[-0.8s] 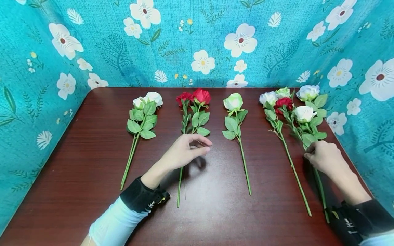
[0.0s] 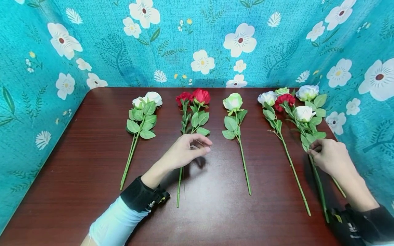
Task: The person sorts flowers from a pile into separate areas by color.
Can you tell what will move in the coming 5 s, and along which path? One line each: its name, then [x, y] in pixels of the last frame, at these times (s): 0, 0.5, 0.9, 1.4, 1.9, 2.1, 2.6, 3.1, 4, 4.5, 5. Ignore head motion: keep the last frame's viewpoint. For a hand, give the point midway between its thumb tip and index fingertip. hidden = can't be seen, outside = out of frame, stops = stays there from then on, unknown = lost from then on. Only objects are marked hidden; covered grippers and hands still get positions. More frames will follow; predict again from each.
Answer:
red carnation: [295, 122] [297, 117] [289, 106] [257, 104] [232, 102] [225, 104] [213, 106] [213, 107] [211, 105] [213, 105] [207, 105]
left hand: [206, 148] [207, 148] [210, 147] [214, 145] [217, 138] [218, 137] [217, 133] [217, 133] [214, 131] [212, 131] [206, 129]
right hand: [305, 150] [302, 146] [288, 139] [258, 134] [235, 138] [229, 141] [218, 145] [215, 148] [212, 152] [210, 153] [216, 148]

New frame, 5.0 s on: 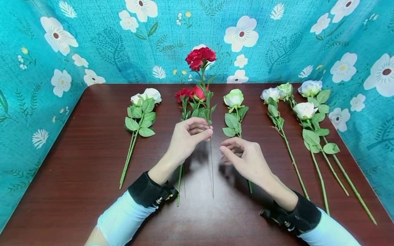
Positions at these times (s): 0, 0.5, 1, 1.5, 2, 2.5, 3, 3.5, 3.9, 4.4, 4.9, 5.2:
red carnation: [207, 103] [202, 109] [195, 115] [190, 118] stops
left hand: [206, 128] [199, 129] [190, 132] [186, 134] [184, 134] [182, 136] [183, 135] [186, 137] [188, 138] stops
right hand: [216, 147] [234, 139] [245, 140] [248, 141] [250, 143] [257, 145] [277, 146] [304, 148] [313, 155] [322, 160] [324, 167] [328, 168]

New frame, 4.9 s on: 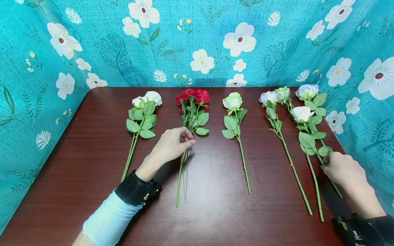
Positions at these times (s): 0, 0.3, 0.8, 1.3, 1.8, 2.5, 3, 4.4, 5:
white rose with short stem: [311, 140] [313, 140] [315, 138] [318, 136] [306, 130] [284, 123] [263, 123] [237, 115] [228, 116]
left hand: [189, 141] [189, 141] [189, 141] [190, 141] [191, 142] [193, 144] [194, 144] [209, 148] [211, 144]
right hand: [321, 168] [325, 169] [327, 167] [323, 160] [308, 152] [284, 145] [266, 146] [232, 141] [220, 143]

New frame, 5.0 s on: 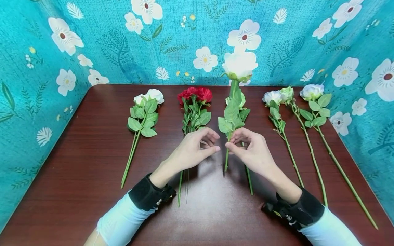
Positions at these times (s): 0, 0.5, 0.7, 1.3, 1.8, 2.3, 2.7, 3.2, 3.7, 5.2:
white rose with short stem: [232, 115] [227, 115] [229, 114] [233, 111] [232, 111] [230, 111] [229, 112] [227, 114] [206, 114] [141, 123]
left hand: [214, 144] [215, 144] [215, 147] [216, 151] [217, 151] [217, 150] [217, 150] [214, 149] [199, 147] [139, 147]
right hand: [223, 143] [218, 143] [218, 142] [219, 138] [221, 135] [220, 136] [219, 135] [219, 138] [233, 140] [285, 142]

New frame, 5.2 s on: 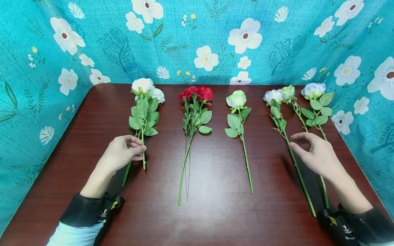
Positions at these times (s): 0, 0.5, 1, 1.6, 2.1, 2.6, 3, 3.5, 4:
right hand: [285, 141] [292, 145] [294, 146] [300, 153] [295, 157] [321, 153] [333, 152] unknown

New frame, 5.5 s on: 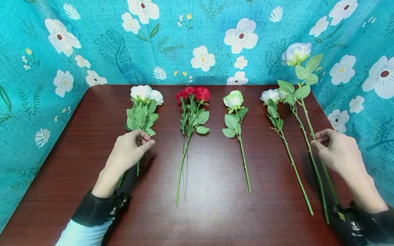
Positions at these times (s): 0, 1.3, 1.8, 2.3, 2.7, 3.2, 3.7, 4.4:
pale blue rose with long stem: [306, 113] [253, 111] [233, 116] [219, 118] [213, 123] [210, 123] stops
left hand: [147, 142] [175, 138] [192, 136] [207, 136] [211, 137] stops
right hand: [309, 141] [253, 141] [231, 147] [218, 152] [212, 158] [209, 161] stops

